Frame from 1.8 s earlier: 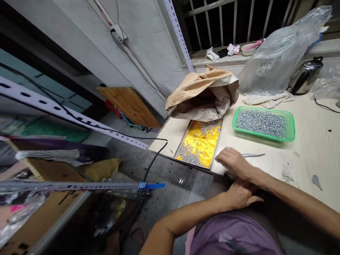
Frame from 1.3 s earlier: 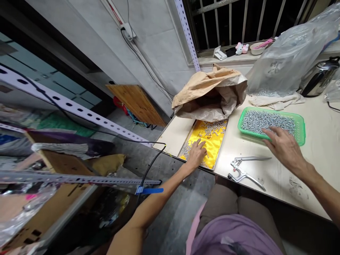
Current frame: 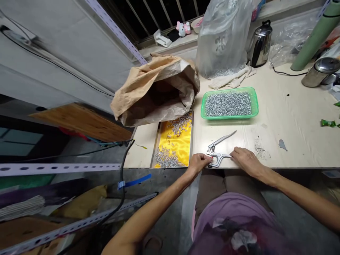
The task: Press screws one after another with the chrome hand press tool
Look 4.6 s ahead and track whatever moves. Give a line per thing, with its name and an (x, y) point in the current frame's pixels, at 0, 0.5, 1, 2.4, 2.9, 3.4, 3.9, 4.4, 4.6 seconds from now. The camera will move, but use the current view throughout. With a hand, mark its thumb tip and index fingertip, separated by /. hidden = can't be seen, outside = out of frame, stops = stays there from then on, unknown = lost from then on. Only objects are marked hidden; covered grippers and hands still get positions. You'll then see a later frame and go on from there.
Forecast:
left hand: (213, 158)/(211, 161) (214, 161)/(209, 166) (211, 160)/(207, 166) (237, 170)/(239, 159) (206, 169)/(209, 166) (172, 142)/(173, 144) (211, 157)/(209, 160) (210, 158)/(209, 160) (211, 160)/(208, 163)
right hand: (233, 155)/(233, 159) (229, 159)/(227, 147) (231, 156)/(231, 143) (235, 137)/(234, 138) (204, 159)/(204, 160) (224, 112)/(221, 107) (230, 160)/(228, 159) stops

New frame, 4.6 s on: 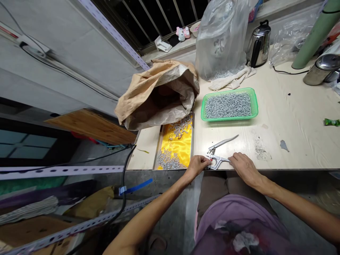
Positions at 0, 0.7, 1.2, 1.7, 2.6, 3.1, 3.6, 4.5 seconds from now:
left hand: (212, 161)/(209, 165) (214, 163)/(205, 167) (210, 160)/(205, 165) (226, 159)/(229, 153) (239, 177)/(240, 163) (240, 176)/(240, 162) (174, 152)/(177, 155) (213, 160)/(211, 162)
right hand: (232, 161)/(230, 163) (228, 163)/(227, 149) (231, 160)/(230, 150) (232, 159)/(230, 154) (233, 138)/(233, 140) (200, 161)/(202, 162) (220, 112)/(216, 107) (234, 155)/(233, 160)

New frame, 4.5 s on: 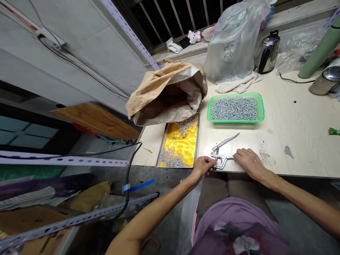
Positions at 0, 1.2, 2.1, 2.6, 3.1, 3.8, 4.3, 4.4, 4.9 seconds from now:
left hand: (217, 161)/(215, 163) (217, 163)/(214, 167) (232, 160)/(230, 159) (240, 176)/(241, 162) (215, 174)/(217, 172) (182, 152)/(183, 155) (210, 160)/(209, 163) (211, 161)/(210, 163) (214, 161)/(211, 165)
right hand: (238, 158)/(237, 162) (232, 158)/(231, 146) (239, 160)/(236, 162) (240, 142)/(239, 143) (210, 163)/(212, 163) (232, 120)/(228, 114) (233, 162)/(232, 163) (233, 160)/(233, 162) (234, 159)/(234, 162)

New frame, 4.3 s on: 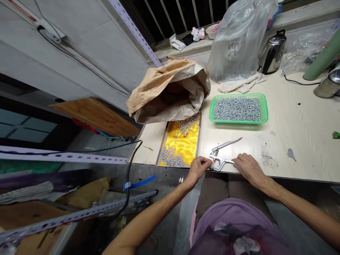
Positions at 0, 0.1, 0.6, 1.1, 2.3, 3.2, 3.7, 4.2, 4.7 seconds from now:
chrome hand press tool: (220, 157) (221, 157) (221, 156) (221, 156) (227, 154) (220, 156) (222, 154) (218, 158) (219, 157)
right hand: (235, 163)/(234, 164) (235, 161)/(234, 163) (236, 160)/(236, 163) (236, 160)/(235, 163) (234, 159)/(234, 153) (239, 143)/(238, 144) (210, 164)/(212, 165) (230, 109)/(227, 106) (228, 161)/(226, 159)

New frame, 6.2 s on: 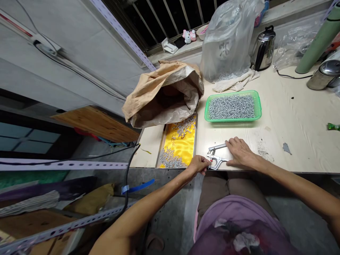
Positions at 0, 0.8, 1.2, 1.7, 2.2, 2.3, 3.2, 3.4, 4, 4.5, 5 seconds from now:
chrome hand press tool: (218, 156) (225, 153) (224, 151) (216, 154) (218, 150) (217, 150) (214, 156) (214, 155) (217, 155) stops
small silver screw: hidden hidden hidden hidden hidden hidden hidden (187, 154) (212, 161) (211, 163) (212, 160)
left hand: (214, 162)/(210, 166) (228, 160)/(230, 147) (230, 152)/(226, 150) (242, 172)/(240, 158) (243, 174)/(239, 157) (244, 174)/(239, 156) (175, 155)/(177, 158) (186, 155)/(189, 156) (212, 162)/(209, 166) (216, 163)/(209, 166) (214, 158)/(213, 157)
right hand: (227, 162)/(225, 145) (232, 160)/(232, 150) (229, 151)/(232, 151) (232, 136)/(233, 137) (209, 161)/(210, 163) (207, 161)/(208, 162) (228, 147)/(224, 145) (231, 155)/(227, 153) (235, 160)/(232, 163) (228, 162)/(223, 140) (229, 158)/(227, 150)

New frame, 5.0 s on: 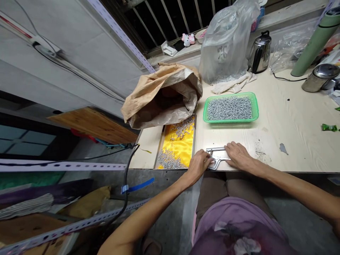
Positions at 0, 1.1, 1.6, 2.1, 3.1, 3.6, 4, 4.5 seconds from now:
chrome hand press tool: (217, 156) (224, 152) (214, 153) (213, 153) (215, 153) (215, 154) (215, 155) (219, 155)
left hand: (213, 159)/(211, 157) (227, 160)/(228, 149) (238, 170)/(237, 159) (176, 154)/(176, 156) (208, 157)/(209, 158) (210, 161)/(208, 165) (211, 162)/(207, 167) (217, 161)/(217, 155)
right hand: (227, 159)/(226, 151) (232, 153)/(230, 147) (213, 151)/(212, 151) (209, 130)/(207, 132) (228, 159)/(224, 158) (228, 159)/(224, 156) (227, 162)/(222, 140) (227, 159)/(227, 152)

